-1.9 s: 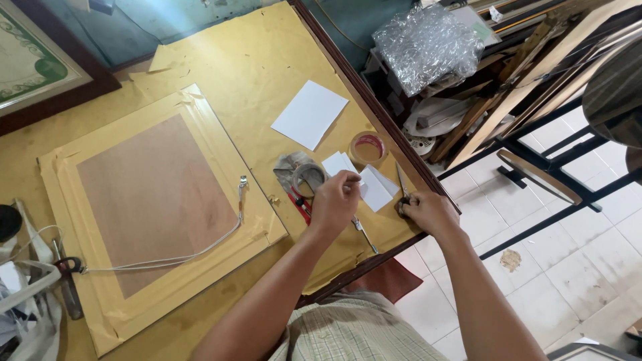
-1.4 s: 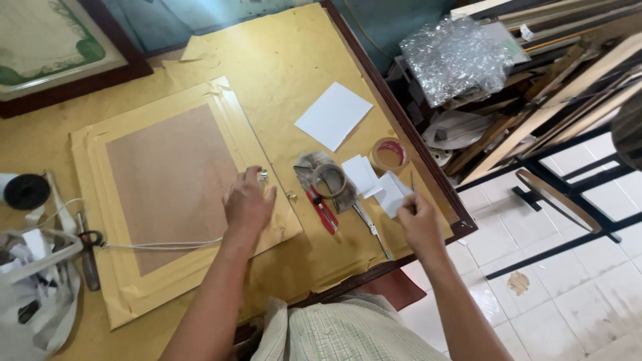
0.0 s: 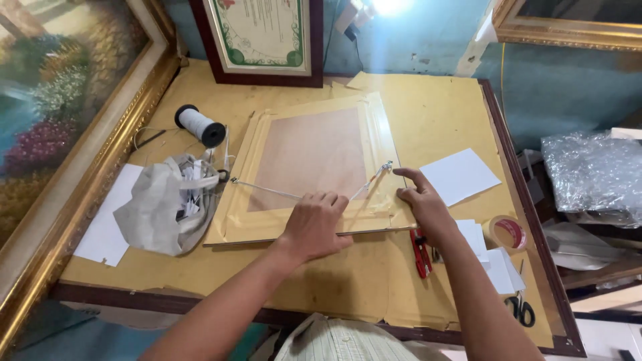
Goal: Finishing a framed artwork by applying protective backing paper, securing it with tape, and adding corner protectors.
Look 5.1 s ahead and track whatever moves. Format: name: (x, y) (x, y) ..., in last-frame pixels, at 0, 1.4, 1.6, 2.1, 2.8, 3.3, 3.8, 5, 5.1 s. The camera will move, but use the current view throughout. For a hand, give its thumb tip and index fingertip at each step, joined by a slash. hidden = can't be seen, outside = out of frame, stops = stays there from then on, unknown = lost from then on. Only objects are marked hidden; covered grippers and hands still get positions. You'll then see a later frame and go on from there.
gold-framed certificate: (309, 165) (307, 97) (305, 84) (327, 88) (319, 89) (309, 74) (313, 76) (309, 86) (306, 87)
small white paper card: (470, 238) (470, 238) (470, 238) (470, 238) (471, 235) (509, 162) (494, 24) (488, 2) (487, 5)
left hand: (351, 237)/(339, 211) (446, 28)/(417, 21) (457, 30)/(429, 15) outside (457, 23)/(402, 0) outside outside (470, 7)/(421, 4) outside
right hand: (401, 193)/(395, 173) (420, 76)/(431, 71) (471, 131)/(473, 124) (477, 252)/(476, 252) (463, 246)/(484, 239) (503, 173)/(511, 175) (513, 42)/(531, 18) (506, 19)/(518, 12) (505, 20)/(517, 12)

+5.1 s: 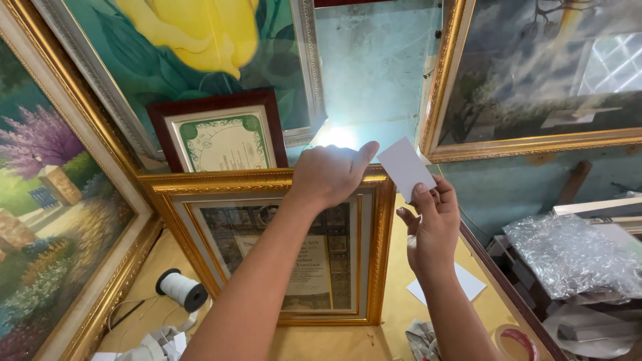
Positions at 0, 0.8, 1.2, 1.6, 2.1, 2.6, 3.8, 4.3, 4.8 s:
gold-framed certificate: (281, 253) (271, 262) (272, 258) (274, 260) (275, 259) (273, 256) (278, 234) stops
small white paper card: (406, 168) (391, 169) (392, 175) (387, 178) (387, 182) (385, 175) (382, 157) (377, 160) (372, 163)
left hand: (378, 147)/(358, 177) (249, 137)/(254, 175) (331, 147)/(331, 167) (393, 184)/(370, 175) (386, 189)/(371, 177) (385, 189)/(357, 185) (389, 170)/(369, 151) unknown
right hand: (422, 186)/(428, 176) (402, 181)/(407, 174) (409, 188)/(410, 180) (403, 191)/(407, 182) (401, 195)/(411, 181) (370, 220)/(399, 189) (421, 317)/(423, 314) outside outside

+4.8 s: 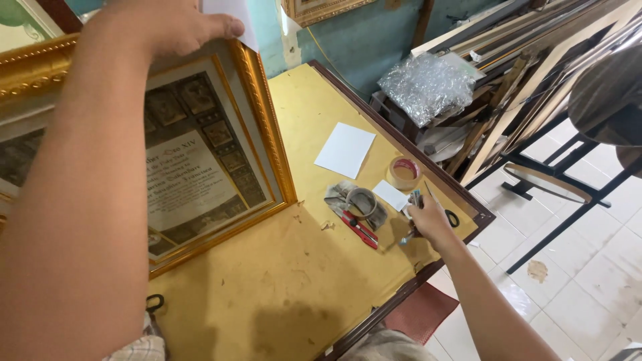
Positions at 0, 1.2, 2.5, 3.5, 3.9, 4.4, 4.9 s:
gold-framed certificate: (150, 160) outside outside (153, 355) (124, 226) (121, 195) (132, 198)
small white paper card: (233, 18) (421, 328) (422, 342) (281, 228) (250, 113) (239, 98) (246, 101)
metal stapler with blue tip: (414, 214) (413, 284) (416, 328) (363, 217) (315, 113) (261, 87) (271, 75)
left hand: (244, 22)/(205, 10) (403, 327)/(400, 316) (404, 346)/(405, 333) (305, 249)/(266, 243) (240, 97)/(237, 112) (246, 69)/(259, 80) (234, 83)/(219, 76)
right hand: (409, 211)/(411, 208) (413, 306)/(380, 259) (419, 320)/(392, 309) (315, 222)/(305, 196) (273, 124)/(281, 79) (252, 99)/(220, 46) (253, 98)/(239, 78)

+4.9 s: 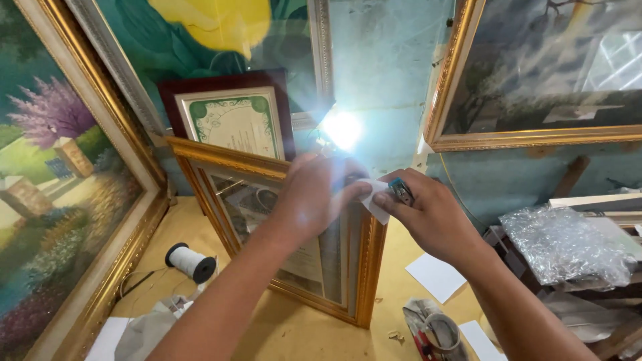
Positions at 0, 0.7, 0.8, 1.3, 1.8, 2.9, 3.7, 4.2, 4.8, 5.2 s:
gold-framed certificate: (281, 231) (234, 320) (235, 333) outside outside outside (242, 246) (310, 218) (296, 251) (297, 255)
small white paper card: (375, 199) (369, 318) (370, 338) outside outside outside (332, 166) (443, 182) (397, 320) (400, 324)
metal stapler with blue tip: (400, 191) (394, 252) (382, 278) outside outside outside (362, 193) (464, 208) (427, 281) (454, 288)
left hand: (374, 186)/(365, 178) (365, 324)/(353, 318) (366, 342)/(352, 340) outside outside outside (170, 207)/(132, 211) (244, 176)/(209, 162) (336, 216)/(323, 194) (341, 227)/(317, 204)
right hand: (381, 199)/(377, 183) (392, 256)/(408, 271) (378, 285)/(388, 296) outside/(333, 357) outside outside (335, 175)/(335, 152) (451, 175)/(455, 161) (416, 248)/(413, 243) (432, 266)/(432, 255)

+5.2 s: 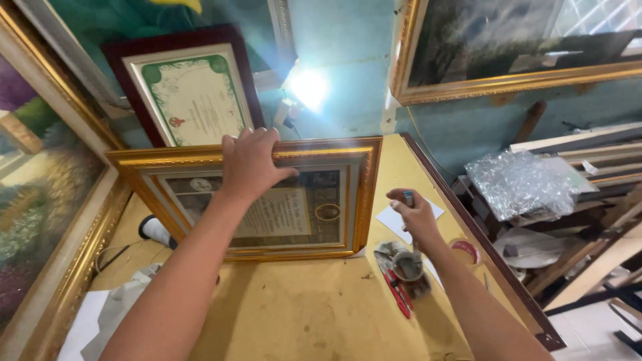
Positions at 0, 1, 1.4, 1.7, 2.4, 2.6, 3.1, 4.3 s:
gold-framed certificate: (259, 201) (259, 188) (265, 190) (260, 193) (253, 192) (252, 195) (250, 200) (253, 302)
small white paper card: (360, 253) (365, 244) (368, 241) (371, 236) (363, 236) (361, 237) (360, 238) (365, 257)
small white paper card: (432, 269) (450, 228) (437, 104) (477, 11) outside hidden hidden (404, 350)
metal stapler with blue tip: (412, 221) (459, 239) (430, 185) (411, 168) (384, 189) (376, 187) (399, 185) (411, 300)
left hand: (301, 171)/(275, 150) (303, 133)/(277, 143) (370, 142)/(343, 144) (383, 165)/(358, 151) (379, 146)/(352, 148) (377, 141)/(352, 142) (374, 149)/(368, 136) (378, 318)/(387, 318)
right hand: (392, 202)/(392, 194) (448, 242)/(454, 235) (408, 172)/(414, 154) (380, 162)/(393, 132) (372, 177)/(384, 155) (367, 175)/(386, 147) (370, 161)/(383, 149) (420, 342)/(397, 289)

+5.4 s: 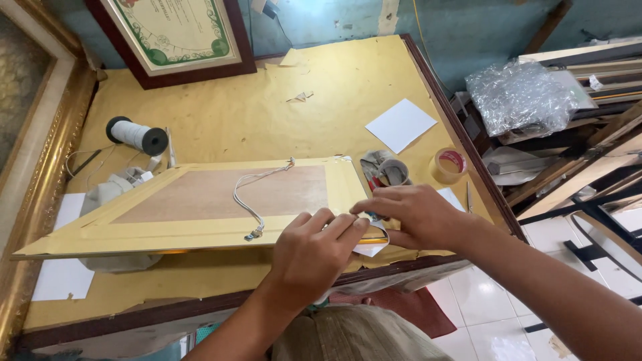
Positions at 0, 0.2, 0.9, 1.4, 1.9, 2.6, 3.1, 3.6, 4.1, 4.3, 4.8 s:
gold-framed certificate: (221, 201) (209, 191) (216, 103) (224, 107) (217, 108) (173, 151) (182, 199) (184, 217) (180, 217) (185, 217) (166, 157)
small white paper card: (344, 158) (343, 160) (338, 184) (335, 187) (330, 192) hidden hidden (318, 188) (318, 190) (318, 186) hidden
small white paper card: (371, 242) (365, 228) (357, 76) (353, 72) (343, 86) (351, 153) (338, 223) (332, 245) (331, 241) (332, 242) (304, 151)
metal stapler with blue tip: (375, 215) (415, 193) (404, 97) (389, 87) (371, 86) (409, 136) (343, 188) (328, 227) (362, 217) (359, 215) (352, 149)
left hand: (356, 226)/(360, 223) (349, 230)/(354, 217) (355, 57)/(343, 55) (356, 58)/(345, 59) (348, 67)/(338, 39) (333, 156)/(331, 144) (324, 232)/(323, 215) (316, 251)/(320, 236) (318, 250)/(312, 236) (319, 249)/(312, 235) (306, 161)/(286, 129)
right hand: (388, 229)/(356, 204) (404, 171)/(390, 196) (375, 77)/(380, 50) (372, 83)/(378, 46) (348, 90)/(352, 66) (389, 109)/(370, 100) (338, 234)/(334, 180) (333, 251)/(309, 213) (332, 247)/(318, 221) (331, 248)/(313, 224) (322, 156)/(322, 137)

